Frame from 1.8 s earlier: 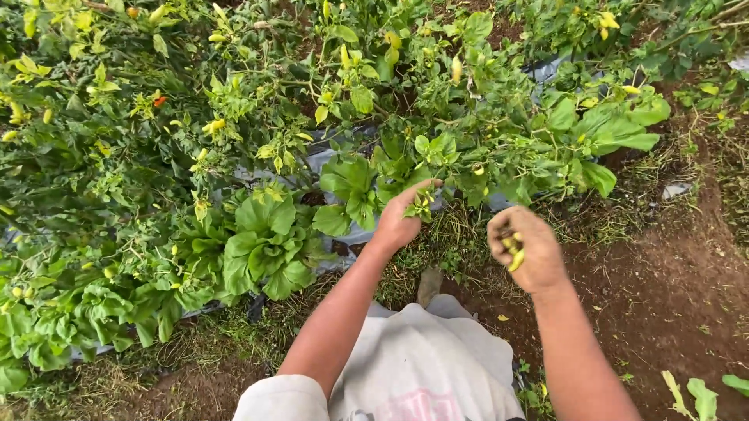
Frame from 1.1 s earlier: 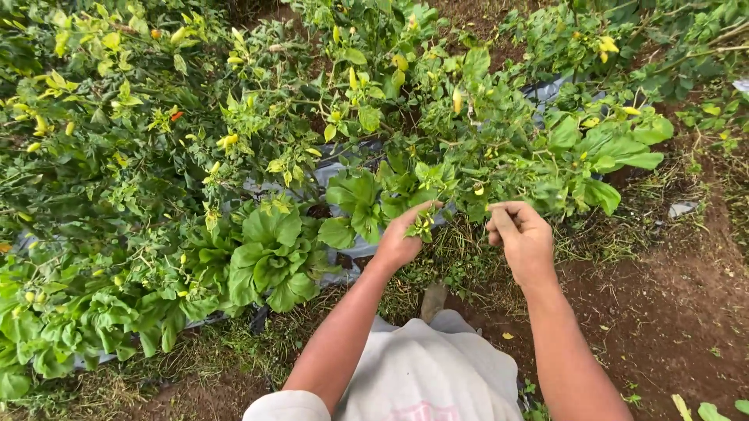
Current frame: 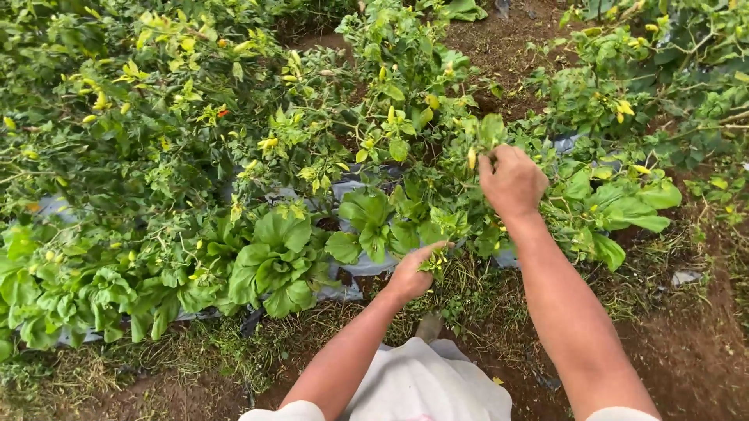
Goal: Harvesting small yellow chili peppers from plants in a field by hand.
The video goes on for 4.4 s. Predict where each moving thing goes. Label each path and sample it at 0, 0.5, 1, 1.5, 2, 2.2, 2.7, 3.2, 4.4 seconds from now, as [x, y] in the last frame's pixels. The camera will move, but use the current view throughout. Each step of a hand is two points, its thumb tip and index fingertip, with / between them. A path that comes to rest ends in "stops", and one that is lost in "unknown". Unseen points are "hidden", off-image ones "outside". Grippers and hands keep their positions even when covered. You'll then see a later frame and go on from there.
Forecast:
handful of yellow chili peppers: hidden [478, 178] [441, 186] hidden hidden hidden hidden hidden hidden
leafy chili plant branch: [437, 261] [439, 260] [433, 257] [424, 232] [321, 180] [334, 195] [319, 210] [334, 228] [349, 251]
left hand: [431, 260]/[447, 247] [433, 263]/[452, 245] [424, 266]/[446, 241] [411, 245]/[433, 213] [338, 177]/[307, 162] [346, 188]/[338, 167] [327, 201]/[336, 199] [353, 219]/[352, 211] [355, 239]/[362, 232]
right hand: [481, 158]/[491, 161] [470, 137]/[465, 151] [436, 173]/[419, 165] [380, 143]/[373, 120] [396, 211]/[384, 206] [390, 224]/[383, 219] [354, 200]/[351, 187] [349, 222]/[341, 212] [330, 204]/[340, 172]

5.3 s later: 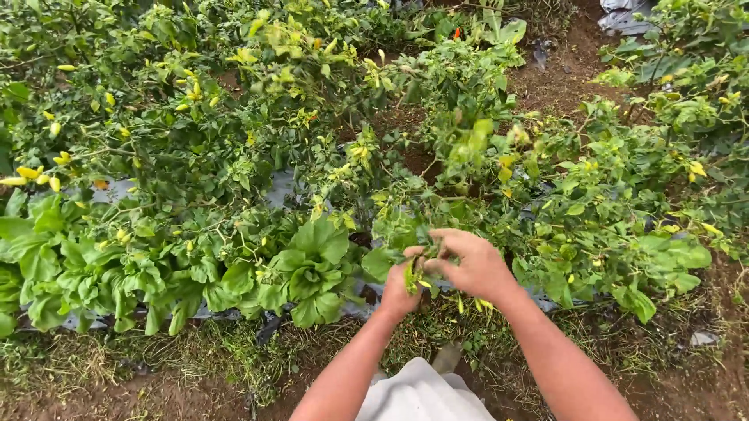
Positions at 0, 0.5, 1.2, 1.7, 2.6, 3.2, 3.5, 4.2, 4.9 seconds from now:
leafy chili plant branch: [415, 274] [393, 296] [389, 292] [392, 295] [393, 295] [395, 293] [396, 292] [393, 297] [386, 295]
left hand: [422, 268]/[428, 278] [400, 279]/[411, 276] [397, 277]/[409, 270] [400, 277]/[413, 271] [399, 278]/[412, 273] [402, 277]/[414, 272] [402, 280]/[414, 276] [401, 284]/[413, 279] [395, 279]/[409, 276]
right hand: [425, 264]/[444, 266] [483, 173]/[489, 180] [475, 205]/[465, 198] [498, 178]/[505, 173] [465, 165]/[463, 159] [461, 178]/[460, 174] [478, 182]/[477, 191] [419, 171]/[431, 162] [401, 186]/[396, 189]

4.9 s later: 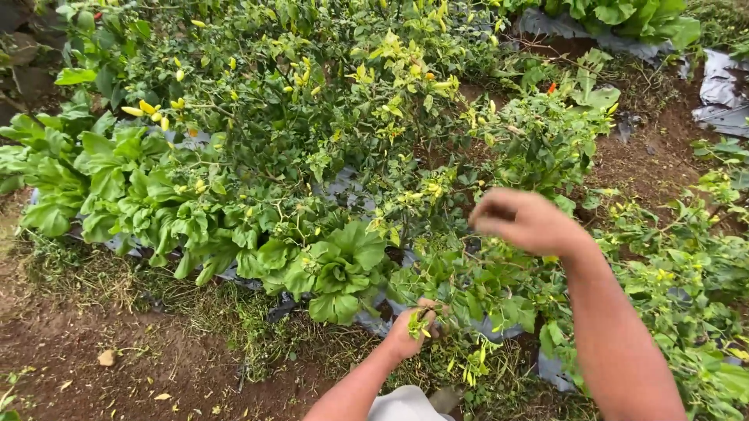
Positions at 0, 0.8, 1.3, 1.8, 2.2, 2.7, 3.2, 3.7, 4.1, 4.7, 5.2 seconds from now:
leafy chili plant branch: [419, 323] [416, 317] [419, 303] [434, 299] [437, 298] [449, 299] [459, 303] [467, 330] [536, 332] [629, 333] [652, 360]
left hand: [434, 310]/[446, 312] [433, 307]/[442, 312] [438, 295]/[440, 302] [458, 293]/[460, 288] [454, 288]/[461, 291] [471, 278]/[485, 279] [486, 287]/[497, 284] [492, 309]/[510, 302] [521, 341]/[518, 326] [616, 417]/[598, 409] [682, 391]/[669, 379]
right hand: [480, 226]/[473, 227] [500, 143]/[500, 150] [533, 193]/[519, 180] [469, 300]/[467, 296] [501, 320]/[513, 297] [589, 382]/[583, 371] [603, 347]/[605, 359] [636, 395]/[620, 389] outside outside [721, 418]/[707, 402]

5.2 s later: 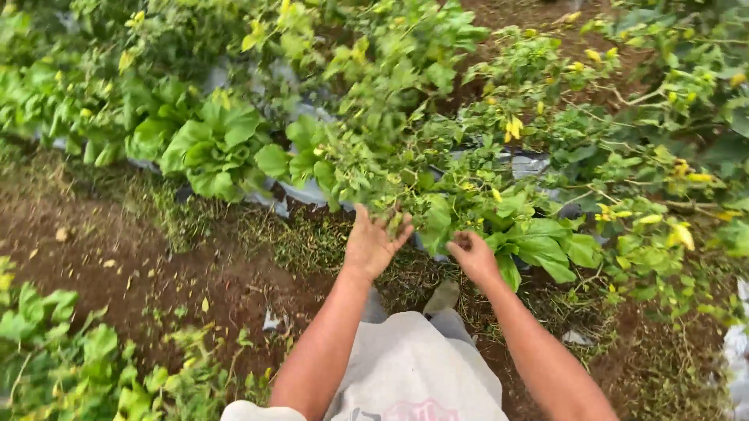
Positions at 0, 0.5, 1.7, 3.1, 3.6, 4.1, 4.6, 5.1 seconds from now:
leafy chili plant branch: [374, 187] [353, 178] [339, 173] [339, 187] [340, 186] [342, 188] [349, 190] [350, 188]
left hand: [355, 201]/[385, 203] [352, 211]/[337, 194] [321, 205]/[315, 191] [320, 223]/[314, 211] [324, 217]/[319, 203] [323, 219]/[317, 205] [332, 221]/[327, 206] [332, 221]/[327, 206]
right hand: [450, 244]/[457, 235] [416, 215]/[416, 197] [426, 205]/[424, 197] [429, 236]/[426, 233] [431, 219]/[439, 220] [423, 225]/[426, 225] [444, 226]/[443, 226] [430, 232]/[431, 228]

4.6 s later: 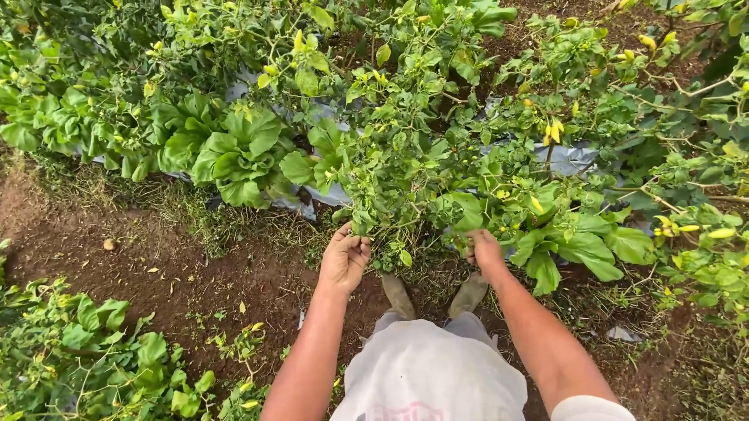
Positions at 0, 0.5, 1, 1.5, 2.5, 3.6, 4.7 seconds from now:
leafy chili plant branch: [374, 207] [374, 205] [376, 207] [362, 218] [403, 209] [392, 186] [392, 186]
chili branch with yellow peppers: [552, 129] [552, 129] [552, 129] [552, 129] [552, 129] [552, 129] [540, 157]
left hand: [359, 240]/[353, 225] [359, 241]/[353, 225] [365, 242]/[359, 227] [361, 250]/[355, 236] [412, 242]/[411, 235] [530, 251]/[533, 216] [521, 183]/[524, 178]
right hand: [474, 236]/[473, 234] [459, 242]/[460, 237] [471, 254]/[472, 244] [502, 235]/[493, 236] [530, 215]/[524, 217] [551, 161]/[554, 153] [533, 199]/[528, 187]

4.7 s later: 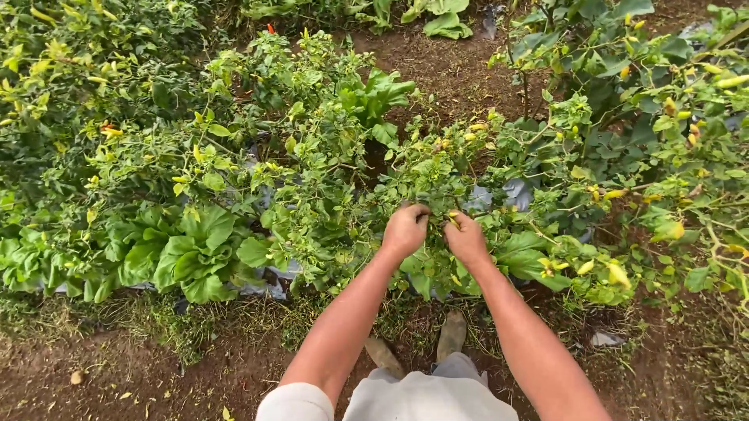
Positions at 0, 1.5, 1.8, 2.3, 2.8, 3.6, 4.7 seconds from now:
leafy chili plant branch: [328, 240] [328, 240] [328, 240] [328, 240] [328, 240] [328, 240] [315, 258]
chili branch with yellow peppers: [438, 193] [465, 214] [464, 216] [464, 219] [449, 210] [443, 161] [443, 161]
left hand: [427, 218]/[431, 213] [441, 255]/[452, 248] [441, 259]/[451, 252] [442, 260]/[455, 251] [437, 257]/[451, 240] [367, 259]/[377, 254] [345, 273]/[351, 277]
right hand: [447, 228]/[442, 220] [504, 200]/[502, 194] [478, 210]/[484, 204] [488, 220]/[482, 210] [484, 227]/[464, 207] [368, 243]/[372, 224] [367, 219]/[373, 215]

